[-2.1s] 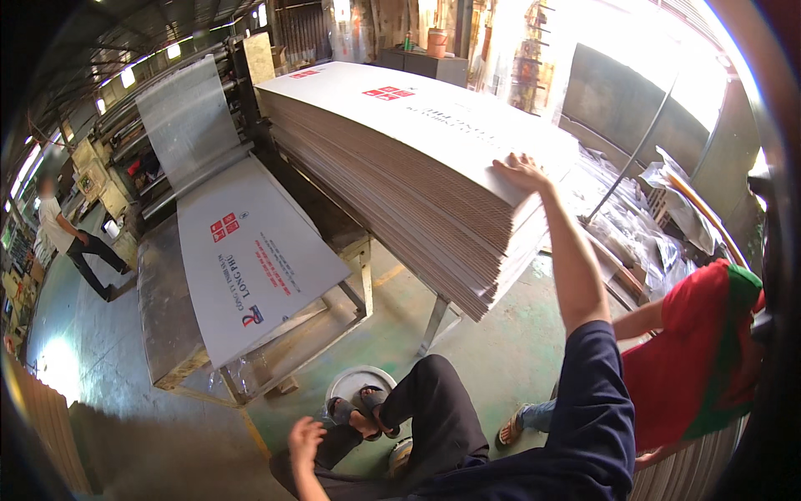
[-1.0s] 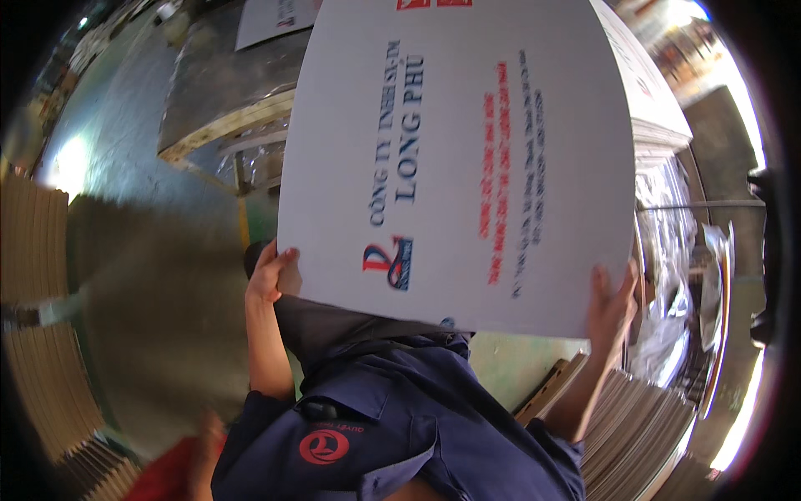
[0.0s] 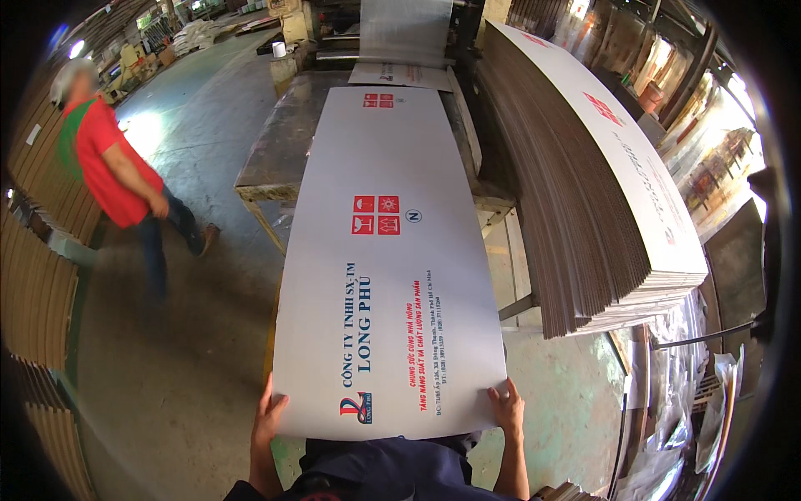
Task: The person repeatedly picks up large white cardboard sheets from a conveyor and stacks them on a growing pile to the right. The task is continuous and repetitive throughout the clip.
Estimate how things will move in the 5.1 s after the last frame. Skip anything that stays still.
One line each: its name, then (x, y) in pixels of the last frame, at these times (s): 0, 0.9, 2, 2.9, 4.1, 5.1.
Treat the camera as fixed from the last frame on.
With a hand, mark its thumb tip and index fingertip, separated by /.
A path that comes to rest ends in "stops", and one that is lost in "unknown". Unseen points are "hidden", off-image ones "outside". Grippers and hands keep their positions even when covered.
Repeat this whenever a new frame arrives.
white printed cardboard sheet: (388, 232) (389, 266) outside hidden hidden hidden
white printed cardboard sheet: (613, 129) (613, 129) (689, 346) (418, 495) (394, 498) (388, 493)
left hand: (286, 398)/(273, 373) (290, 384)/(276, 359) outside outside outside outside/(316, 491)
right hand: (490, 391)/(507, 379) (489, 371)/(498, 360) outside outside outside outside

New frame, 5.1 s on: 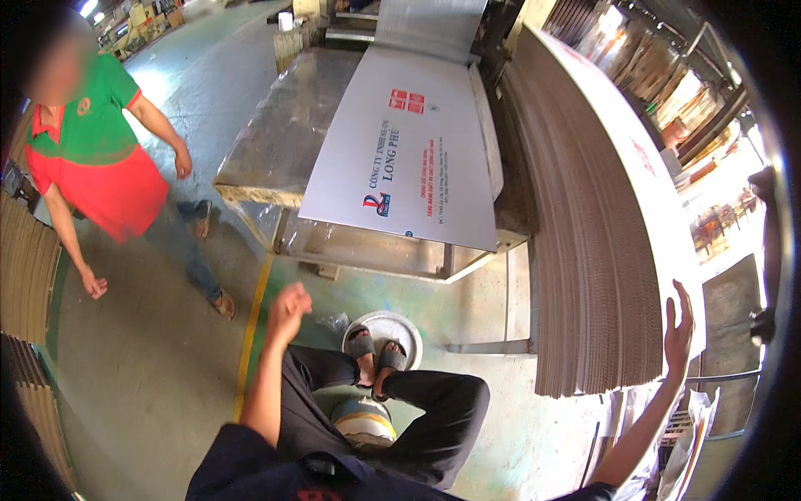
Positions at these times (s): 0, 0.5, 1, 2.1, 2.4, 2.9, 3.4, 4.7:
white printed cardboard sheet: (641, 163) (648, 198) (614, 264) (409, 292) (419, 328) (431, 200) (426, 160) (560, 283)
white printed cardboard sheet: hidden hidden (656, 202) (656, 202) (656, 202) (656, 202) (656, 202) (664, 475)
left hand: (306, 301)/(303, 289) (408, 427)/(414, 413) (442, 430)/(457, 416) (303, 459)/(280, 427) (300, 477)/(280, 447) (312, 319)/(300, 292) (304, 238)/(294, 231) (432, 419)/(437, 401)
right hand: (656, 305)/(661, 286) (639, 392)/(655, 369) (551, 498)/(576, 471) (496, 440)/(513, 428) (493, 466)/(508, 455) (507, 328)/(514, 327) (504, 260)/(519, 262) (578, 495)/(611, 488)

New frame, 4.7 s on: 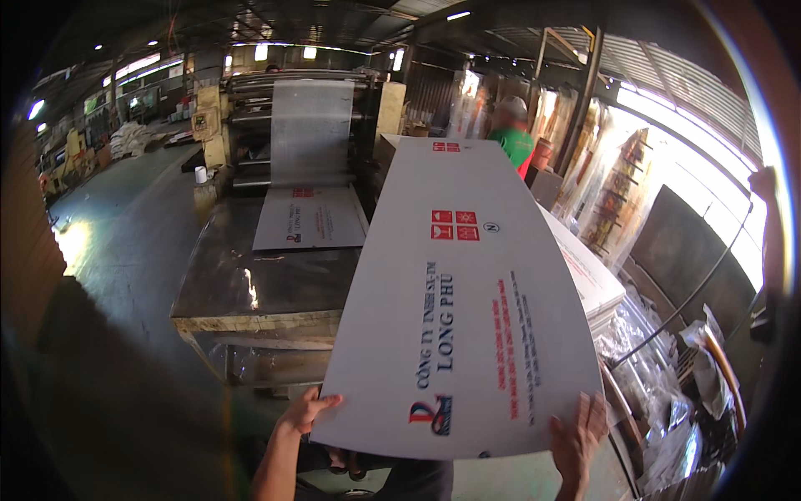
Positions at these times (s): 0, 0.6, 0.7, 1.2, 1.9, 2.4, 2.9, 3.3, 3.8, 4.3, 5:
white printed cardboard sheet: (461, 263) (317, 312) (300, 328) (312, 342) (311, 259) (313, 227) stops
white printed cardboard sheet: (582, 266) (582, 266) (582, 266) (582, 266) (582, 266) (487, 196) (515, 213) (467, 267) (310, 323) (308, 380) (311, 300)
left hand: (339, 400)/(345, 394) (264, 451)/(249, 429) (254, 462)/(239, 440) (254, 480)/(238, 457) (249, 369)/(239, 356) (269, 380)/(267, 372) (409, 362)/(418, 358) (344, 407)/(348, 400) (260, 464)/(244, 440) outside/(237, 487) (248, 417)/(233, 400)
right hand: (545, 427)/(577, 399) (456, 417)/(466, 394) (439, 428)/(451, 406) (452, 455)/(461, 441) (409, 357)/(415, 351) (516, 286)/(525, 273) (482, 344)/(488, 318) (554, 421)/(587, 394) (453, 433)/(470, 410) (463, 476)/(475, 460) (429, 400)/(440, 391)

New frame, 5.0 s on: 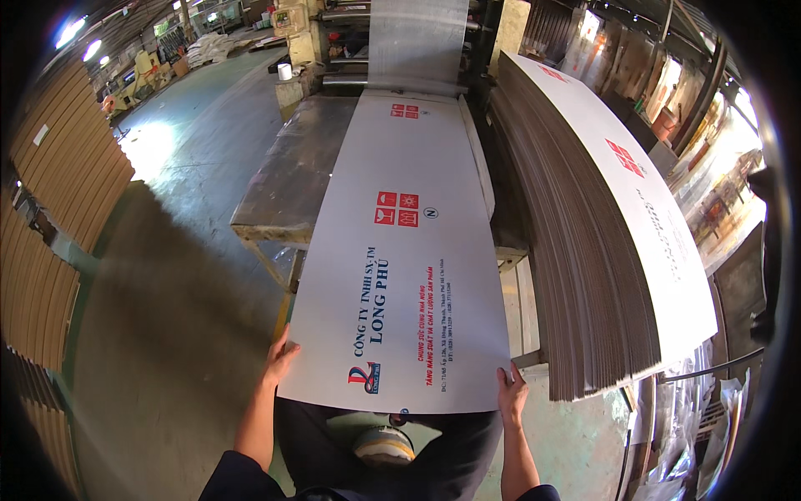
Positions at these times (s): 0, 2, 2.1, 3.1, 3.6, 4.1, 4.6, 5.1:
white printed cardboard sheet: (403, 232) (432, 140) (432, 140) (432, 140) hidden hidden hidden hidden
white printed cardboard sheet: (632, 175) (657, 199) (657, 199) (387, 298) (407, 228) (416, 165) (450, 129) (450, 129)
white printed cardboard sheet: hidden hidden hidden (631, 176) (631, 176) (631, 176) (629, 176) (633, 193)
left hand: (298, 346)/(287, 323) (569, 300)/(575, 301) (580, 278)/(588, 284) (278, 429)/(268, 399) (294, 350)/(286, 327) (311, 285)/(302, 267) (331, 339)/(331, 332) (453, 382)/(468, 372)
right hand: (500, 370)/(514, 362) (634, 309)/(646, 295) (636, 307)/(644, 294) (491, 427)/(507, 420) (508, 367)/(517, 352) (495, 299)/(502, 292) (652, 301)/(662, 281) (588, 349)/(598, 319)

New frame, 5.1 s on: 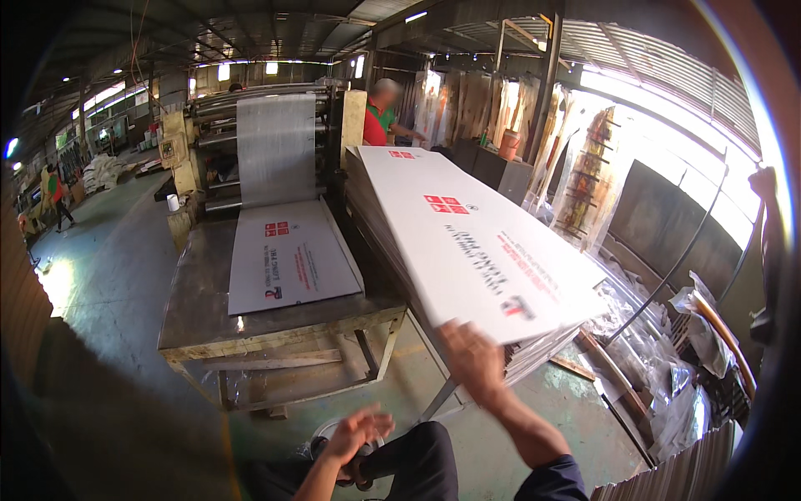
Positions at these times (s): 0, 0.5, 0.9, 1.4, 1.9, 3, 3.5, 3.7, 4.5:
white printed cardboard sheet: (463, 223) (420, 284) (314, 316) (307, 373) (297, 328) (303, 303) stops
white printed cardboard sheet: hidden (471, 211) (471, 211) (471, 211) (471, 211) (471, 211) (483, 242) (469, 272) (320, 352)
left hand: (370, 416)/(381, 407) (324, 437)/(328, 432) (262, 476)/(246, 456) outside (248, 466)/(235, 451) (234, 408)/(228, 399) (380, 475)/(381, 464) (385, 437)/(402, 424) outside/(255, 489)
right hand: (453, 346)/(446, 322) (542, 422)/(579, 397) (451, 423)/(471, 398) (459, 471)/(471, 449) (426, 416)/(440, 401) (479, 317)/(481, 297) (519, 355)/(525, 331) (443, 424)/(437, 401) (473, 456)/(479, 456)

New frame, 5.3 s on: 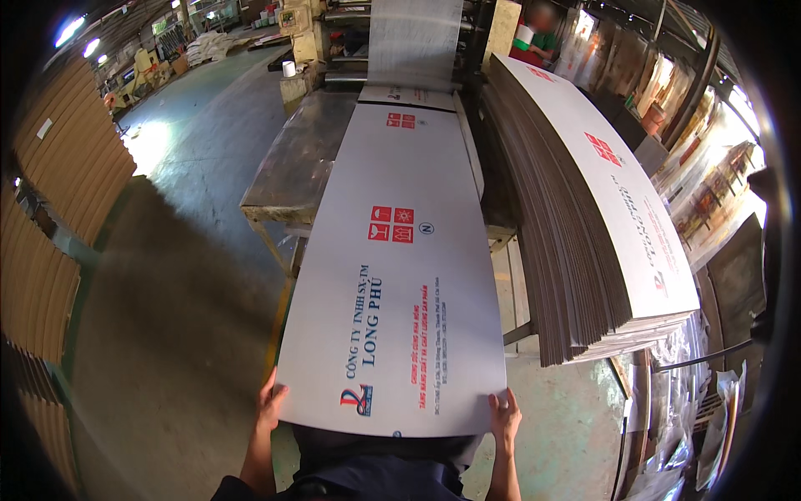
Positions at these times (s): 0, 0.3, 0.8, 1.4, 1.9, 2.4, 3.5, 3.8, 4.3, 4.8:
white printed cardboard sheet: (399, 245) (403, 194) (406, 147) (423, 105) (423, 105) (423, 105) (423, 105) hidden hidden hidden
white printed cardboard sheet: (612, 167) (612, 167) (612, 167) (611, 165) (606, 174) (540, 217) (402, 248) (403, 211) (404, 175) (407, 154)
left hand: (288, 389)/(280, 367) (298, 333)/(290, 315) (312, 272)/(305, 261) (340, 319)/(343, 317) (478, 301)/(491, 307) (386, 350)/(391, 352) (289, 388)/(281, 365) (298, 332)/(290, 314) (312, 268)/(305, 258) (308, 288)/(309, 284)
right hand: (492, 396)/(507, 388) (493, 336)/(505, 335) (483, 280)/(492, 283) (629, 258)/(640, 246) (567, 313)/(580, 282) (610, 417)/(638, 411) (499, 400)/(507, 404) (497, 342)/(501, 351) (485, 283)/(487, 294) (632, 242)/(643, 232)

